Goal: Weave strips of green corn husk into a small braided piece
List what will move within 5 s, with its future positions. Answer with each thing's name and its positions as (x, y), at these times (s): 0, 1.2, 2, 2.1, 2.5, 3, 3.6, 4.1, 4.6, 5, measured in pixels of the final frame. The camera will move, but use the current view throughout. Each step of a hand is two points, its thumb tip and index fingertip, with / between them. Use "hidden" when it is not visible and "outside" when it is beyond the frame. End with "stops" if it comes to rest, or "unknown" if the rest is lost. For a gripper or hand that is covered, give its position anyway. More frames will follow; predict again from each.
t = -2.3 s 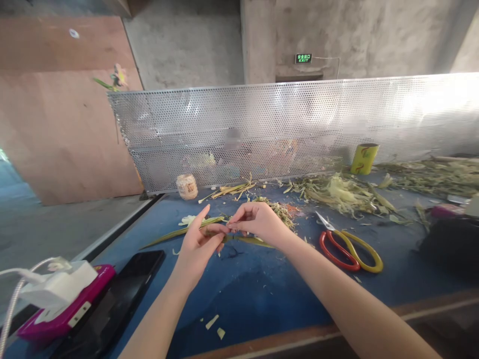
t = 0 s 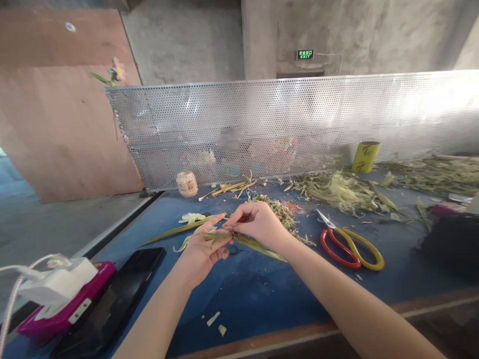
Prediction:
bunch of green corn husk strips with braided end: (236, 236) (234, 238) (234, 234) (234, 235) (236, 231) (235, 234) (235, 228) (238, 225) (230, 239) (223, 231)
left hand: (234, 236)/(225, 214) (231, 235)/(228, 222) (229, 234)/(211, 206) (229, 234)/(211, 205) (227, 230)/(211, 209) (228, 234)/(216, 212) (232, 232)/(216, 209) (229, 232)/(226, 231) (220, 227)/(219, 217) (225, 226)/(215, 208)
right hand: (228, 228)/(229, 227) (231, 227)/(227, 232) (233, 224)/(228, 228) (233, 222)/(229, 226) (234, 220)/(231, 224) (234, 223)/(229, 229) (233, 213)/(238, 213) (235, 208)/(241, 210) (233, 236)/(237, 234) (231, 234)/(224, 243)

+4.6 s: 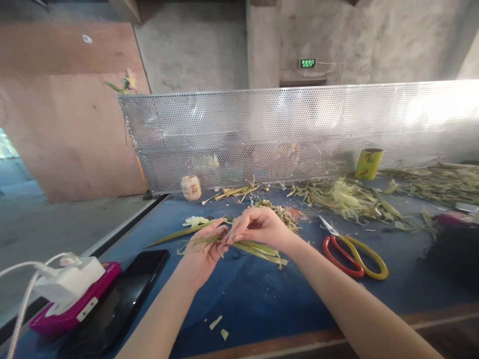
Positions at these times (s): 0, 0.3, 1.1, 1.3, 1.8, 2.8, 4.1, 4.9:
bunch of green corn husk strips with braided end: (235, 242) (228, 235) (235, 230) (231, 229) (235, 227) (233, 225) (234, 229) (235, 230)
left hand: (225, 231)/(224, 220) (231, 229)/(220, 212) (233, 234)/(200, 210) (229, 230)/(209, 211) (234, 232)/(196, 210) (230, 234)/(187, 203) (230, 227)/(207, 200) (233, 232)/(213, 210)
right hand: (238, 239)/(243, 238) (236, 238)/(229, 246) (236, 227)/(228, 234) (235, 230)/(228, 236) (237, 224)/(233, 229) (238, 227)/(232, 232) (237, 228)/(232, 228) (238, 225)/(230, 226)

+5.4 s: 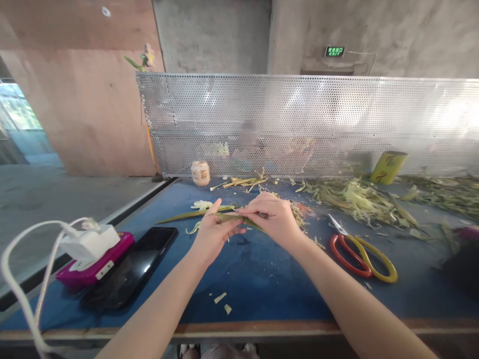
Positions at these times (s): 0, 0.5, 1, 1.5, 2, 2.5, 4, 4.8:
left hand: (241, 218)/(218, 200) (238, 216)/(218, 193) (233, 212)/(226, 195) (232, 213)/(231, 201) (243, 224)/(239, 213) (243, 221)/(226, 214) (243, 220)/(231, 209) (242, 226)/(232, 188)
right hand: (246, 212)/(239, 214) (246, 211)/(241, 212) (250, 204)/(253, 207) (251, 207)/(255, 210) (248, 216)/(253, 219) (249, 222)/(248, 225) (245, 221)/(242, 223) (245, 218)/(242, 217)

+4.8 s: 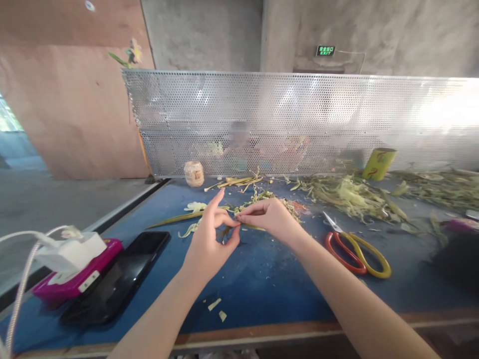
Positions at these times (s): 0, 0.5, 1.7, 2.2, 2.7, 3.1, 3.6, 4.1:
bunch of green corn husk strips with braided end: (239, 222) (236, 219) (231, 221) (234, 222) (236, 223) (238, 220) (239, 220) (244, 235)
left hand: (237, 228)/(224, 190) (234, 222)/(211, 188) (232, 221)/(223, 204) (230, 218)/(223, 204) (235, 221)/(226, 210) (230, 218)/(223, 213) (228, 219)/(224, 212) (239, 231)/(233, 222)
right hand: (239, 220)/(237, 219) (239, 218)/(237, 217) (240, 213)/(227, 210) (238, 218)/(226, 210) (236, 216)/(229, 206) (242, 215)/(237, 204) (248, 220)/(237, 207) (251, 230)/(246, 223)

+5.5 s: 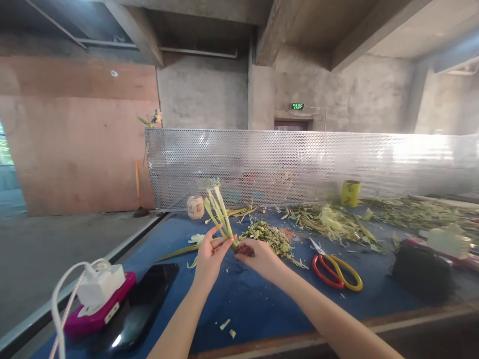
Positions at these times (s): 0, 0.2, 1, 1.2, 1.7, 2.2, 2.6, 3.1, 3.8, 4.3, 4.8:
left hand: (231, 238)/(221, 223) (228, 236)/(219, 223) (237, 238)/(227, 225) (235, 236)/(226, 224) (224, 238)/(220, 221) (226, 236)/(225, 226) (234, 244)/(229, 226) (236, 242)/(231, 228) (228, 231)/(226, 222) stops
right hand: (236, 257)/(235, 253) (228, 251)/(230, 256) (240, 251)/(234, 256) (240, 245)/(235, 245) stops

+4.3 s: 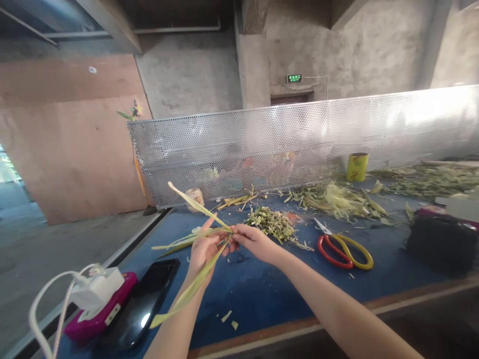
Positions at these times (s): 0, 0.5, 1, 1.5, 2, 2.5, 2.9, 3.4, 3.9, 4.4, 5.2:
left hand: (223, 234)/(215, 212) (219, 232)/(216, 210) (214, 229)/(209, 212) (224, 230)/(197, 208) (236, 233)/(231, 220) (239, 238)/(227, 220) (240, 236)/(234, 223) (227, 228)/(231, 221) (228, 230)/(221, 222) (228, 231)/(216, 221) (227, 232)/(214, 222)
right hand: (232, 235)/(233, 245) (231, 235)/(232, 246) (232, 235)/(234, 244) (230, 237)/(232, 246) (231, 239)/(227, 248) (234, 231)/(226, 232) (234, 231)/(233, 234) (238, 225)/(242, 223) (232, 239)/(240, 240) (244, 234)/(240, 232) (232, 235)/(236, 234)

